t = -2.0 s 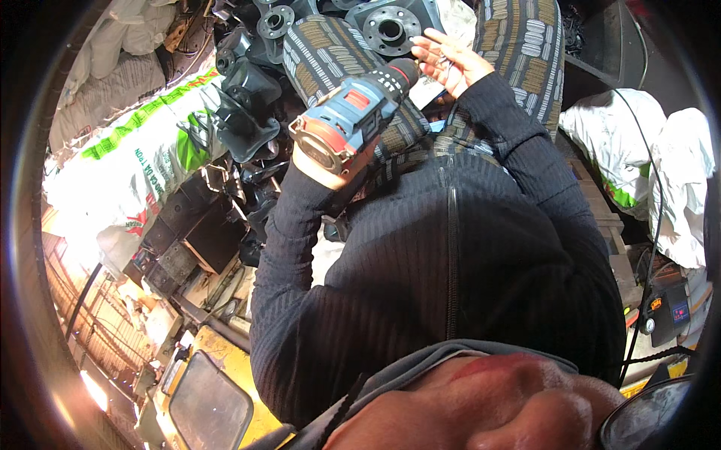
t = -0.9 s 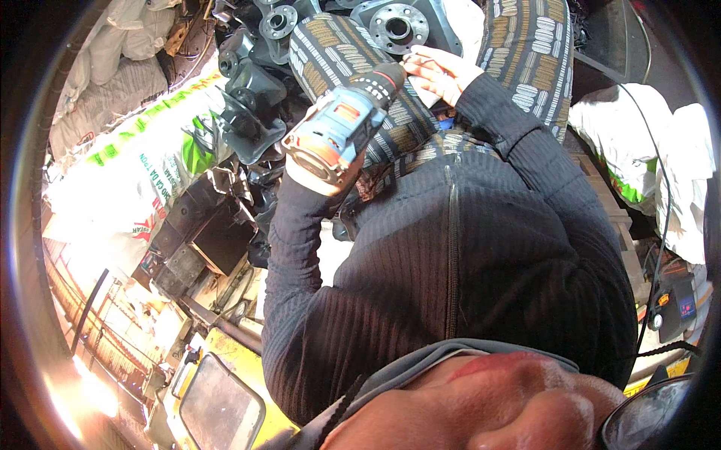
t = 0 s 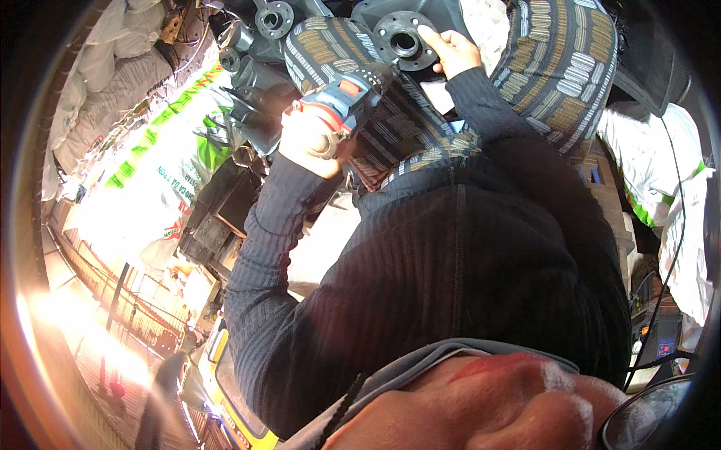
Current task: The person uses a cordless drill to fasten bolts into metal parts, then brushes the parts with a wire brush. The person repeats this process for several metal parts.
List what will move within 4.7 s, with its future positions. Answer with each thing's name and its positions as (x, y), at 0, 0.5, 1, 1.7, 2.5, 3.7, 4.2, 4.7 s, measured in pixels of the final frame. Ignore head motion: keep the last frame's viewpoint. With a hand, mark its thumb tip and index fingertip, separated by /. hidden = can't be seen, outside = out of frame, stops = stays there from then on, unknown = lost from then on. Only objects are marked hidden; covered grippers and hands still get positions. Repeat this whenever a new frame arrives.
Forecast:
blue and red cordless drill: (341, 107) (354, 120) (388, 173) (397, 166) stops
black horn with round flange: (406, 34) (409, 45) outside outside stops
black square flared horn: hidden hidden hidden hidden hidden (367, 166) (252, 117) (411, 32)
left hand: (351, 137)/(349, 113) (369, 132)/(365, 104) (410, 183)/(406, 144) (268, 154)/(271, 147) (402, 126)/(386, 117) (365, 146)/(364, 145) (242, 138)/(238, 133) (405, 49)/(400, 42)
right hand: (420, 32)/(429, 46) (423, 34)/(432, 52) (442, 17)/(442, 6) (332, 52)/(339, 49) (376, 37)/(369, 38) outside unknown

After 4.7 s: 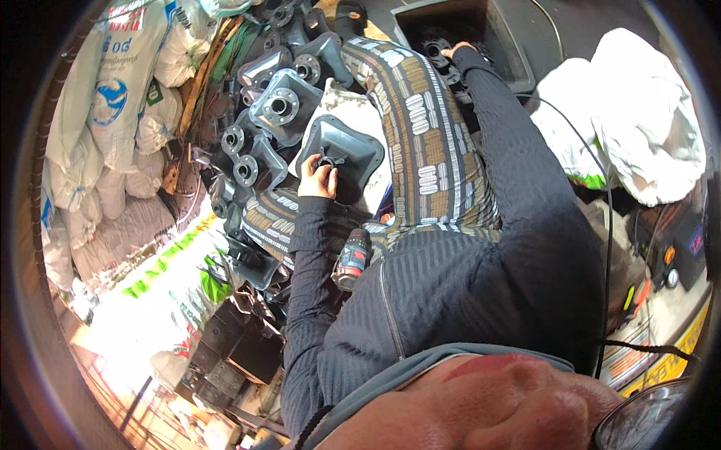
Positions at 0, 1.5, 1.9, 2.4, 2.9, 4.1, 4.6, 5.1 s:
blue and red cordless drill: (351, 260) (351, 260) (351, 260) (351, 260) (328, 254) (322, 255) (288, 211) (273, 210)
round flange with bolt holes: (437, 51) (336, 145) (337, 145) (340, 140) (325, 156) (325, 156) (335, 152) (321, 163)
left hand: (334, 171)/(330, 167) (333, 162)/(318, 153) (339, 166)/(333, 158) (334, 232)/(316, 209) (335, 271)/(328, 252) (327, 270)/(299, 235) (303, 228)/(288, 210) (289, 225)/(276, 206)
right hand: (439, 53)/(459, 52) (338, 133)/(344, 124) (327, 132)/(328, 125) (328, 129)/(333, 121) (355, 133)/(341, 129) (348, 164)/(342, 173) (339, 140)/(349, 135) (324, 148)/(331, 145)

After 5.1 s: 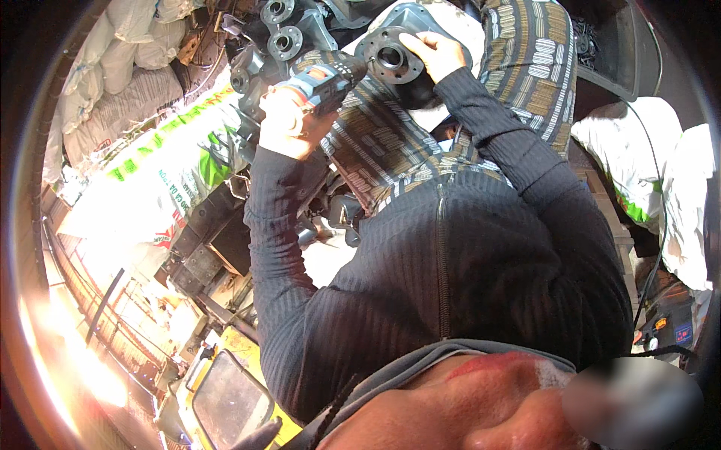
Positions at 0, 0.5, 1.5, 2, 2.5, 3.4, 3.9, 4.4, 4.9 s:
blue and red cordless drill: (315, 92) (317, 84) (339, 88) (351, 145) (368, 160) (399, 169) stops
black square flared horn: (400, 52) (404, 50) (411, 52) (405, 52) (405, 52) (413, 49) (416, 50) (413, 54) (421, 39)
round flange with bolt holes: (392, 56) (393, 55) (402, 58) (402, 51) (402, 51) (407, 52) (422, 55) (412, 51) (414, 43)
left hand: (332, 114)/(323, 88) (337, 108)/(329, 79) (347, 114)/(337, 93) (368, 165)/(365, 143) (384, 181)/(382, 157) (408, 91)/(377, 31) (430, 77)/(417, 27) (369, 127)/(354, 89) (433, 68)/(391, 14)
right hand: (403, 41)/(408, 42) (403, 43)/(413, 43) (415, 53)/(425, 50) (456, 67)/(448, 43) (445, 75)/(437, 54) (445, 44)/(441, 46) (444, 52)/(445, 51) (458, 66)/(455, 47) (452, 38)/(443, 32)

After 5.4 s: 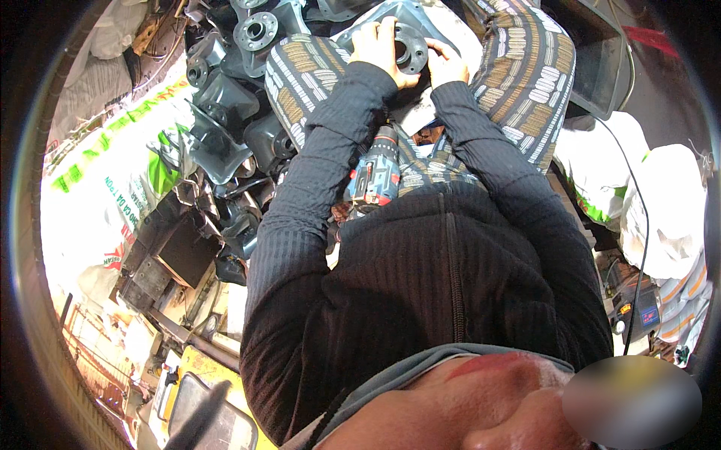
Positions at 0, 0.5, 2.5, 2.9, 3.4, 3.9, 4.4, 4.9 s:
blue and red cordless drill: (374, 174) (370, 179) (304, 115) (314, 93) (334, 105) (341, 117) (355, 146) (357, 153)
black square flared horn: (402, 45) (395, 52) (390, 54) (393, 51) (391, 56) (392, 59) (403, 46) (403, 46)
round flange with bolt holes: (403, 51) (395, 45) (386, 50) (383, 51) (380, 57) (381, 59) (392, 48) (392, 48)
left hand: (413, 76)/(392, 20) (353, 198)/(355, 155) (328, 148)/(319, 116) (342, 124)/(341, 84) (337, 136)/(330, 119) (346, 133)/(337, 105) (378, 170)/(379, 145) (382, 177)/(381, 151)
right hand: (427, 53)/(426, 45) (455, 64)/(437, 46) (427, 33)/(424, 34) (405, 38)/(406, 43) (400, 46)/(402, 49) (401, 46)/(403, 51) (437, 75)/(428, 53) (431, 74)/(425, 58)

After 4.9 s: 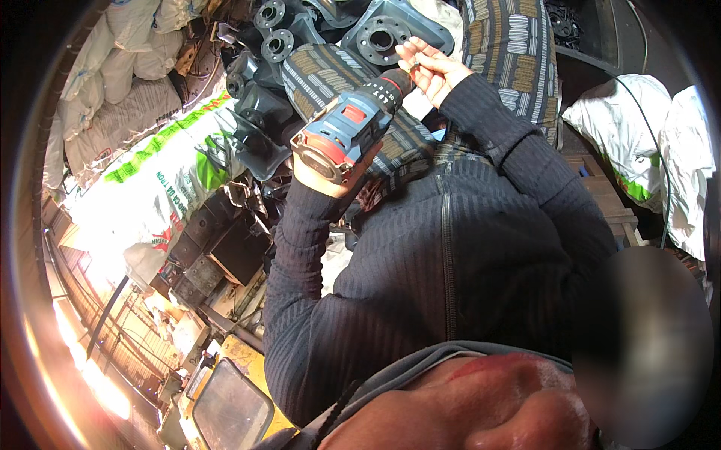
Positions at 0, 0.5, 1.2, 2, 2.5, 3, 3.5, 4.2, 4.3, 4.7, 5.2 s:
blue and red cordless drill: (349, 127) (377, 130) (350, 83) (361, 82) (359, 100) (379, 172) stops
black square flared horn: (392, 36) (392, 36) (395, 34) (398, 22) (400, 29) (441, 72) (441, 72) (401, 48) (393, 45) (364, 49) (505, 165)
round flange with bolt holes: (383, 40) (383, 40) (381, 44) (382, 46) (378, 42) (394, 44) (394, 44) (386, 41) (384, 36) (379, 19) (506, 122)
green utility knife: hidden hidden hidden hidden hidden (601, 322) (592, 334) (343, 6) (295, 89) (314, 118) (419, 131)
left hand: (374, 146)/(369, 122) (376, 151)/(363, 97) (358, 110)/(344, 89) (365, 99)/(366, 70) (369, 131)/(367, 92) (350, 140)/(377, 103) (598, 326)/(606, 329) (382, 29)/outside (279, 73)/(296, 58) (294, 107)/(307, 82) (436, 146)/(443, 109)
right hand: (420, 55)/(412, 42) (419, 58)/(413, 50) (406, 49)/(409, 45) (404, 59)/(407, 54) (398, 48)/(409, 36) (435, 86)/(435, 75) (549, 184)/(567, 154) (397, 62)/(419, 18) (388, 57)/(417, 13) (397, 40)/outside (548, 129)/(519, 69)

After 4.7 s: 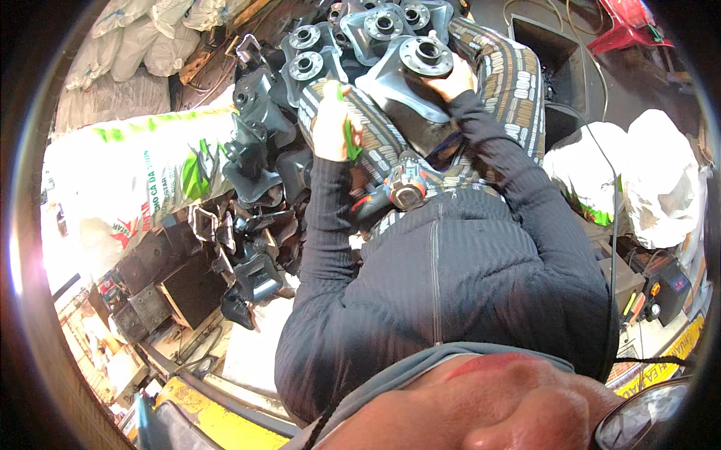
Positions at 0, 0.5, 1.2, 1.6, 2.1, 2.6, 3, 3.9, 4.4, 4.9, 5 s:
black square flared horn: (411, 74) (539, 154) (542, 154) (551, 150) (537, 147) (490, 111) (480, 104) (488, 126) (468, 104) (447, 85) (443, 82)
round flange with bolt holes: (426, 55) (526, 136) (521, 143) (529, 142) (517, 136) (490, 122) (479, 111) (477, 125) (462, 97) (446, 70) (443, 65)
green utility knife: (347, 126) (456, 143) (478, 148) (478, 132) (477, 119) (449, 133) (440, 122) (446, 118) (456, 109) (379, 13) (371, 17)
left hand: (340, 104)/(349, 91) (474, 152)/(481, 125) (494, 154)/(504, 131) (496, 144)/(510, 127) (494, 134)/(509, 117) (461, 138)/(470, 113) (460, 127)/(462, 102) (456, 130)/(477, 109) (457, 111)/(485, 108) (446, 41)/(461, 33) (395, 27)/(382, 2)
right hand: (422, 82)/(443, 52) (543, 155)/(523, 109) (529, 157)/(510, 114) (531, 168)/(507, 122) (519, 141)/(515, 99) (507, 118)/(489, 86) (469, 140)/(476, 88) (478, 133)/(449, 92) unknown

